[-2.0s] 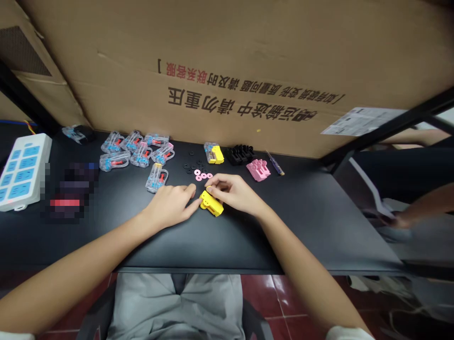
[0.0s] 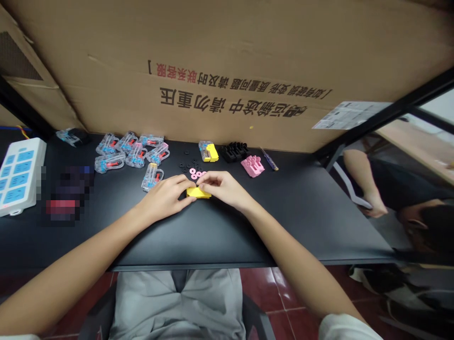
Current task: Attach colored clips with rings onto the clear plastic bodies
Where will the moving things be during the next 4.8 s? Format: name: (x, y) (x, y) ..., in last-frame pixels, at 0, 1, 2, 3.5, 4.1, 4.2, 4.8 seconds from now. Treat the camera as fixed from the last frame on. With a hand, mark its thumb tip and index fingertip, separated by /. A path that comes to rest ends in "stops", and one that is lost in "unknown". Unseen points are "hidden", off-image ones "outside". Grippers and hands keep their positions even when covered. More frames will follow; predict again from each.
yellow plastic clip: (199, 192) (194, 192) (194, 189) (201, 174) (203, 175) (206, 173) (206, 165)
clear plastic body with yellow tip: (152, 178) (154, 180) (181, 162) (189, 170) (192, 172) (195, 174) (192, 162)
left hand: (194, 196)/(196, 190) (163, 170)/(141, 178) (187, 170)/(179, 169) (194, 183)/(188, 180) (191, 180)/(193, 169) (185, 171)/(187, 155) (186, 171)/(175, 182)
right hand: (199, 187)/(197, 186) (192, 192)/(194, 183) (201, 196)/(185, 185) (197, 176)/(199, 169) (200, 176)/(198, 166) (206, 170)/(202, 161) (213, 165)/(211, 177)

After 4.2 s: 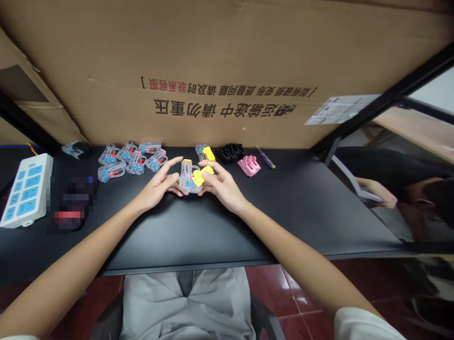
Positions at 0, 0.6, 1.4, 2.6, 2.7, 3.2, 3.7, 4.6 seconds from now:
yellow plastic clip: (202, 176) (201, 168) (192, 173) (195, 178) (195, 179) (195, 179) (196, 180) (196, 182)
clear plastic body with yellow tip: (189, 178) (185, 166) (184, 166) (187, 170) stops
left hand: (181, 175)/(183, 160) (182, 175)/(173, 186) (187, 181)/(175, 190) (191, 189)/(181, 194) stops
right hand: (201, 173)/(198, 165) (207, 167)/(208, 180) (197, 177)/(204, 191) (193, 181)/(196, 187) (193, 181)/(195, 187) (193, 181)/(194, 187) (194, 183)/(194, 188) (193, 185)/(199, 192)

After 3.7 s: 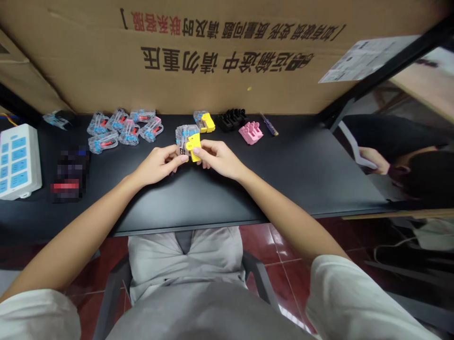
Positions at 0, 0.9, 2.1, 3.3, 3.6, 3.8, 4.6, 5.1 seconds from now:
yellow plastic clip: (194, 146) (194, 149) (197, 151) (213, 124) (206, 123) (202, 120) (180, 122) (182, 122)
clear plastic body with yellow tip: (184, 137) (185, 138) (189, 140) (203, 121) (198, 121) (192, 123) (171, 119) (173, 118)
left hand: (190, 157)/(180, 164) (190, 158)/(181, 164) (191, 160)/(181, 169) (190, 139)/(185, 125) (192, 145)/(190, 133) (176, 138)/(179, 134) (164, 134)/(167, 134) (179, 141)/(182, 127)
right hand: (191, 148)/(192, 156) (191, 150)/(197, 160) (194, 146)/(192, 130) (207, 131)/(211, 122) (205, 130)/(204, 129) (197, 129)/(196, 125) (197, 131)/(189, 128) (204, 139)/(193, 135)

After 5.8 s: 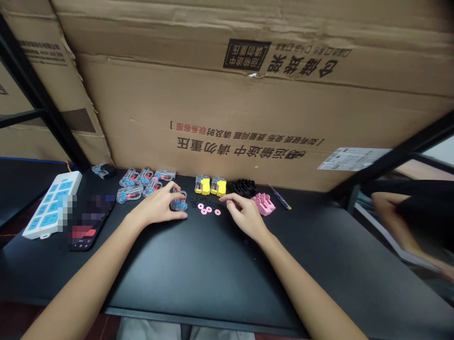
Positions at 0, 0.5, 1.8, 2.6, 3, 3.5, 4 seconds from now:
clear plastic body with pink tip: (178, 201) (187, 215) (178, 199) stops
pink plastic clip: (260, 205) (260, 204) (202, 223) stops
left hand: (187, 215)/(186, 200) (192, 212)/(188, 214) (212, 251)/(209, 214) (207, 243)/(207, 212) stops
right hand: (228, 201)/(220, 202) (261, 192)/(256, 191) (216, 213)/(219, 212) (221, 216)/(214, 217) (210, 215)/(205, 216) (208, 223)/(201, 220) (203, 219)/(204, 217)

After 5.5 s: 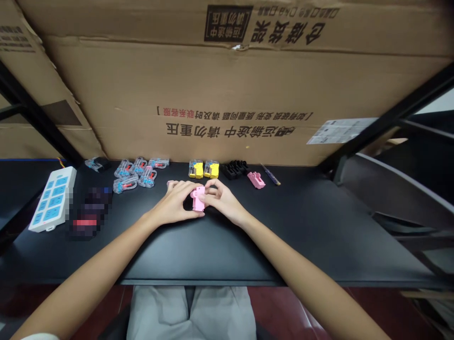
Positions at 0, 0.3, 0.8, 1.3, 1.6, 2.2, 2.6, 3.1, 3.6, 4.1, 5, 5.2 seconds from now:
clear plastic body with pink tip: (171, 184) (171, 184) (171, 184) (171, 184) (171, 184) (171, 184) (171, 184) (176, 195) (175, 191) (180, 192) (181, 189) (182, 187)
pink plastic clip: (199, 198) (198, 201) (197, 201) (198, 203) (198, 203) (198, 204) (201, 204) (209, 201) (204, 209) (196, 210) (193, 203) (202, 188)
left hand: (205, 214)/(205, 190) (201, 217)/(203, 193) (201, 218)/(202, 195) (199, 218)/(202, 196) (200, 219)/(201, 196) (201, 215)/(202, 190) (202, 215)/(204, 182) (182, 182)/(186, 175) (182, 203)/(181, 178) (185, 203)/(190, 181) (184, 199)/(187, 177) (189, 195)/(185, 173)
right hand: (199, 197)/(206, 189) (209, 185)/(210, 186) (205, 195)/(199, 192) (207, 197)/(201, 197) (205, 189)/(202, 189) (196, 198)/(193, 195) (196, 199)/(193, 195) (206, 192)/(202, 190) (214, 209)/(200, 205) (201, 224)/(201, 210) (198, 203)/(193, 201) (206, 189)/(198, 184)

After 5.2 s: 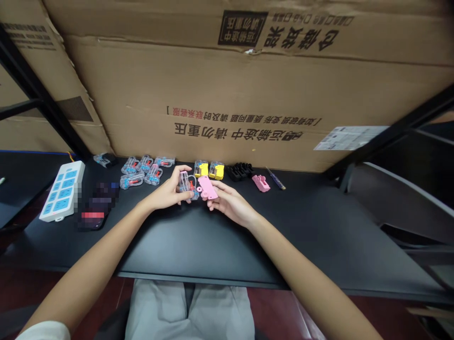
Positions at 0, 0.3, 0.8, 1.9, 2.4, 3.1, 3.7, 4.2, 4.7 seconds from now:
clear plastic body with pink tip: (188, 185) (191, 189) (194, 181) (196, 179) (196, 180) (197, 183) stops
pink plastic clip: (207, 188) (206, 191) (217, 184) (215, 186) (217, 185) (215, 188) stops
left hand: (194, 194)/(191, 172) (198, 197)/(201, 180) (199, 192)/(195, 173) (201, 192)/(196, 183) (201, 193)/(196, 183) (203, 196)/(198, 186) (205, 198)/(201, 187) stops
right hand: (212, 188)/(204, 183) (210, 186)/(202, 192) (210, 186)/(208, 182) (208, 190)/(206, 182) (209, 189)/(215, 176) (206, 192)/(211, 185) stops

